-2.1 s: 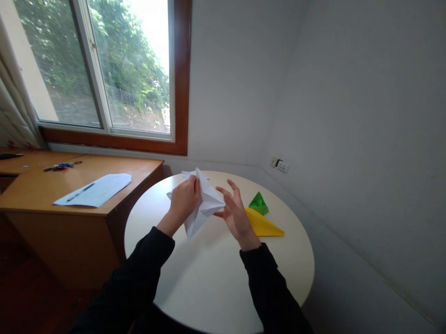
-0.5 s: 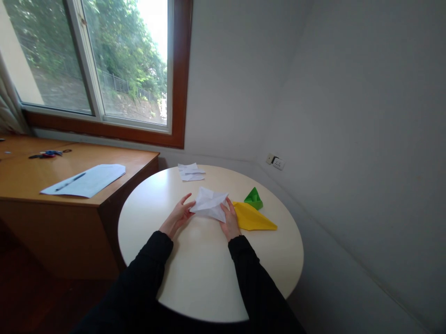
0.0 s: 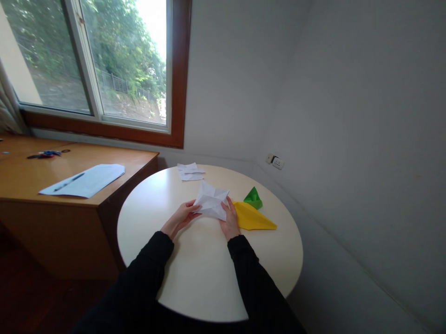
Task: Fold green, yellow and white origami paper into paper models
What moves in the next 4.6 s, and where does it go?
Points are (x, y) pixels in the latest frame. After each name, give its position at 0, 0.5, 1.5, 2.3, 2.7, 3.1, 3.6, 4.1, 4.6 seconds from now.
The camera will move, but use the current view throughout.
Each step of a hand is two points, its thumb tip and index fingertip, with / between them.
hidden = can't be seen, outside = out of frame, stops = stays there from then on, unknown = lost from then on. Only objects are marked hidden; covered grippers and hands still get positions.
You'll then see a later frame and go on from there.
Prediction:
left hand: (202, 206)/(204, 202) (202, 203)/(200, 198) (200, 203)/(198, 212) (201, 200)/(199, 200) (202, 201)/(201, 203) (200, 202)/(200, 202) (198, 200)/(197, 200) (197, 198)/(194, 199) (204, 204)/(199, 197)
right hand: (221, 203)/(227, 196) (219, 203)/(222, 196) (216, 205)/(217, 197) (215, 205)/(212, 203) (215, 206)/(212, 208) (218, 205)/(216, 205) (218, 204)/(219, 201) (207, 209)/(209, 209) (210, 206)/(209, 209)

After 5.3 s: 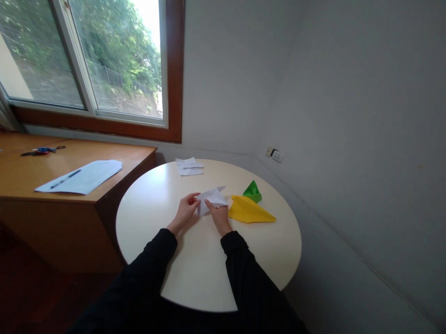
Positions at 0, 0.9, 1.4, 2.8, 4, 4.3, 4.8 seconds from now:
white origami paper model: (211, 199) (210, 196) (203, 201) (201, 198) (198, 207) stops
left hand: (203, 201)/(202, 195) (197, 193)/(199, 192) (190, 191)/(196, 183) (190, 199)/(192, 194) (196, 199)/(193, 203) (194, 197)/(191, 202) (192, 199)/(190, 203)
right hand: (206, 200)/(208, 197) (209, 201)/(208, 196) (205, 206)/(202, 201) (210, 209)/(201, 201) (212, 207)/(210, 201) (211, 207)/(209, 196) (202, 213)/(202, 209)

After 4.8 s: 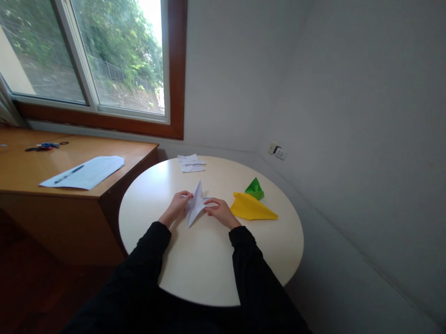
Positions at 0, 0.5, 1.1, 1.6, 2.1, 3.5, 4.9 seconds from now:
white origami paper model: (197, 203) (203, 203) (205, 199) (202, 201) (196, 210) (205, 196) (208, 196)
left hand: (195, 195)/(192, 199) (198, 199)/(199, 199) (198, 204)/(201, 195) (201, 194)/(202, 194) (195, 188)/(194, 198) (198, 192)/(196, 197) (207, 198)/(206, 195)
right hand: (204, 209)/(204, 205) (208, 205)/(208, 203) (210, 203)/(216, 190) (204, 205)/(204, 199) (204, 210)/(200, 195) (209, 200)/(210, 205) (205, 200)/(205, 200)

